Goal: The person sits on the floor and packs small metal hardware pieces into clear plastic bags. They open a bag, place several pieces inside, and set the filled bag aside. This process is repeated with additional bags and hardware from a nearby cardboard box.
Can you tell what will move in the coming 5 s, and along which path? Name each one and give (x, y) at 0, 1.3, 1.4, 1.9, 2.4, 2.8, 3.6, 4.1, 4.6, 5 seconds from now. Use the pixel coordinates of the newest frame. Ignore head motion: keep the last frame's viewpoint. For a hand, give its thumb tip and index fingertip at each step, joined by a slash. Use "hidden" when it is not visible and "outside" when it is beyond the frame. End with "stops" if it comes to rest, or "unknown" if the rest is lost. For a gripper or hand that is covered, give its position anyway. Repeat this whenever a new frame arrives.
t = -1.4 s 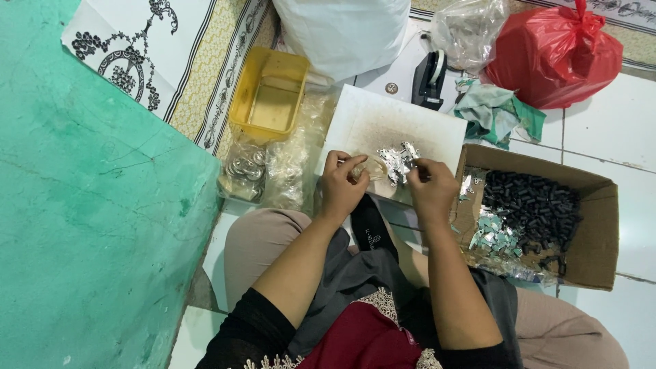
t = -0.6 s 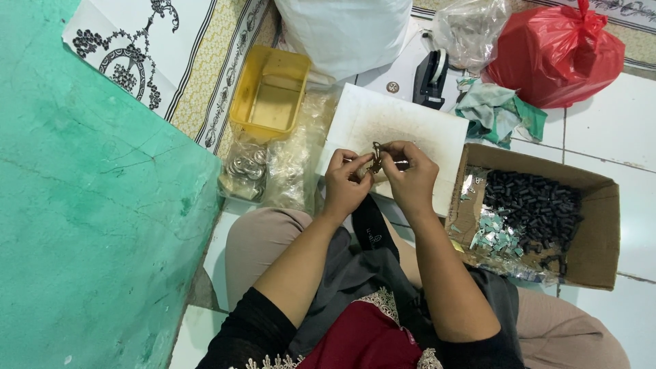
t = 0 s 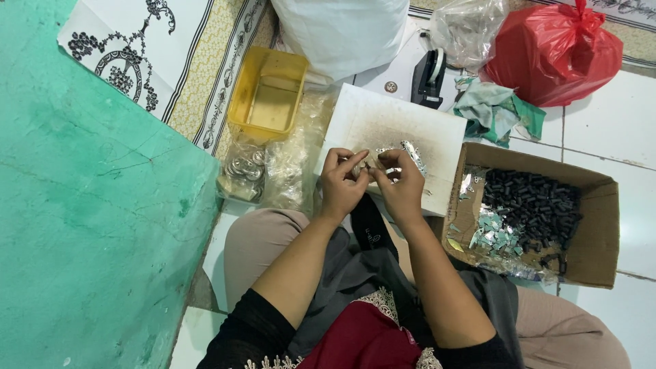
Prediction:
flat metal plate: hidden (407, 149) (407, 152) (405, 150) (375, 156) hidden hidden hidden hidden hidden
flat metal plate: hidden hidden hidden hidden hidden hidden (420, 182) (411, 153) hidden hidden
right hand: (372, 169)/(381, 156) (405, 157)/(412, 142) (405, 157)/(408, 142) (407, 159)/(408, 148) (372, 160)/(379, 154) (415, 164)/(424, 156) (416, 174)/(425, 167) (419, 147)/(431, 143) (395, 144)/(398, 140) (390, 162)/(394, 147)

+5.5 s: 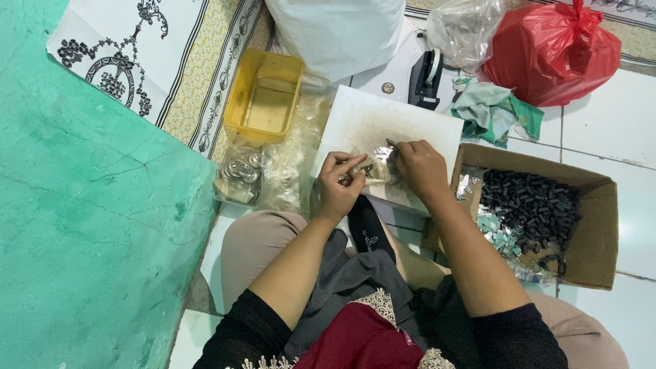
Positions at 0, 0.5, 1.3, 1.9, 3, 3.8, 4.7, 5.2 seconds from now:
flat metal plate: (394, 150) (393, 151) (371, 169) (373, 169) hidden hidden hidden hidden
flat metal plate: hidden hidden hidden hidden (405, 163) (418, 138) (379, 148) (366, 149)
right hand: (402, 155)/(400, 147) (399, 159)/(403, 151) (376, 174)/(373, 164) (376, 174)/(382, 157) (403, 167)/(405, 157) (415, 149)/(423, 138) (379, 155)/(386, 148) (369, 153)/(373, 149)

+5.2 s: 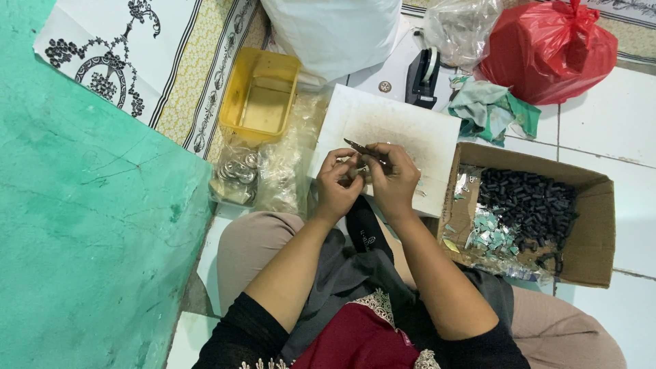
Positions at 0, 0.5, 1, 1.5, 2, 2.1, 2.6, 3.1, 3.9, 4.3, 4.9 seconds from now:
flat metal plate: (364, 150) (374, 153) (369, 164) (367, 167) hidden hidden hidden hidden hidden hidden hidden
right hand: (368, 154)/(371, 150) (378, 157)/(380, 149) (372, 169)/(372, 159) (373, 166)/(373, 159) (403, 169)/(403, 157) (400, 170)/(399, 154) (385, 160)/(385, 150) (387, 164)/(384, 151) (370, 160)/(380, 148) (364, 164)/(370, 158) (402, 189)/(416, 160)

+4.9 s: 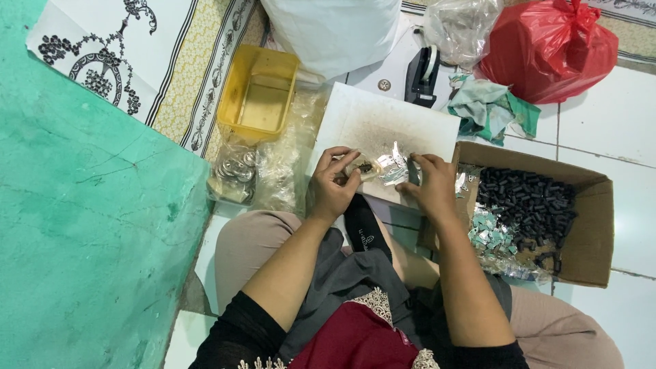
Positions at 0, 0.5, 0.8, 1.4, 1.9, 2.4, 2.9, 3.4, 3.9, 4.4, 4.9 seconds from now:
flat metal plate: (413, 171) (406, 168) (406, 165) (361, 157) hidden hidden hidden hidden hidden hidden hidden
flat metal plate: hidden hidden hidden hidden hidden (393, 166) (398, 157) (397, 148) (362, 161) hidden hidden
right hand: (400, 188)/(414, 158) (400, 179)/(402, 160) (403, 176)/(405, 160) (363, 157)/(369, 153) (392, 149)/(397, 143) (394, 173)/(392, 161) (401, 172)/(402, 142) (396, 150)/(408, 133) (360, 165)/(368, 156) (395, 173)/(401, 161) (398, 174)/(398, 155)

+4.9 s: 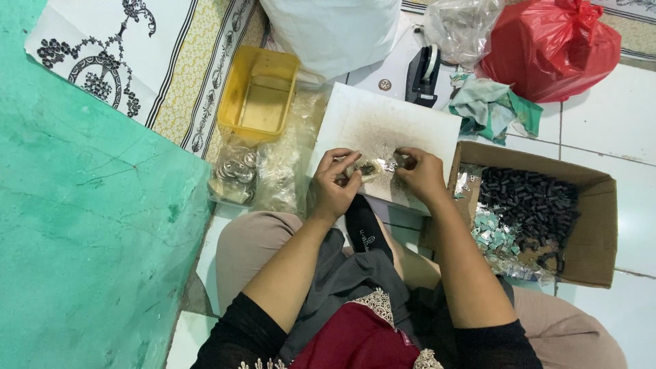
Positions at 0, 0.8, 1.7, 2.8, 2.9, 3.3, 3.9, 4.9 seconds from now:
flat metal plate: (400, 160) (365, 160) hidden hidden hidden hidden hidden hidden
flat metal plate: hidden hidden hidden (402, 150) (375, 167) (367, 166) hidden hidden
flat metal plate: hidden hidden hidden hidden hidden hidden (401, 194) (384, 189)
right hand: (398, 173)/(398, 154) (370, 154)/(379, 150) (370, 199)/(374, 176) (400, 159)/(403, 156) (381, 171)/(382, 169) (377, 174)/(374, 166) (407, 206)/(403, 191) (389, 200)/(383, 189)

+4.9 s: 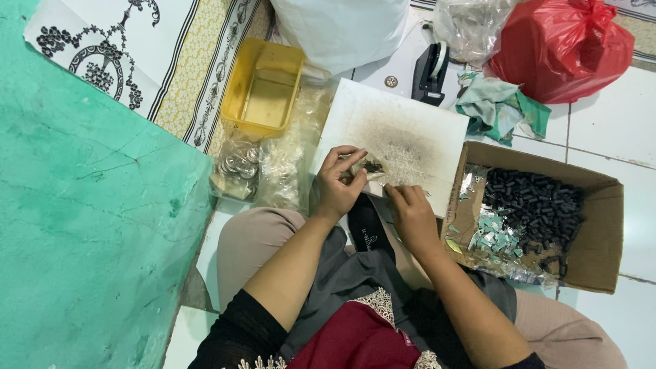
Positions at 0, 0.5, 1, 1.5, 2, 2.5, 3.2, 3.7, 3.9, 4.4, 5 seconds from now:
small clear plastic bag: (369, 168) (370, 168) (368, 170) (391, 182) (414, 192) (420, 215) (440, 192) (417, 175) (416, 165) (407, 154) (403, 146)
flat metal plate: (387, 189) (397, 173) (373, 167) hidden hidden hidden hidden hidden hidden hidden hidden
left hand: (362, 171)/(364, 150) (362, 172)/(364, 152) (362, 171)/(365, 152) (387, 193)/(392, 183) (399, 196)/(400, 185) (446, 205)/(439, 195) (431, 184)/(432, 170) (428, 179)/(404, 116) (429, 209)/(394, 160) (402, 173)/(398, 155) (402, 138)/(392, 154)
right hand: (392, 200)/(386, 189) (407, 176)/(401, 170) (380, 157)/(383, 147) (412, 163)/(411, 150) (451, 178)/(436, 182) (445, 199)/(452, 197) (456, 188)/(463, 185) (423, 159)/(427, 155) (426, 145)/(431, 141) (412, 135)/(413, 131) (392, 175)/(398, 146)

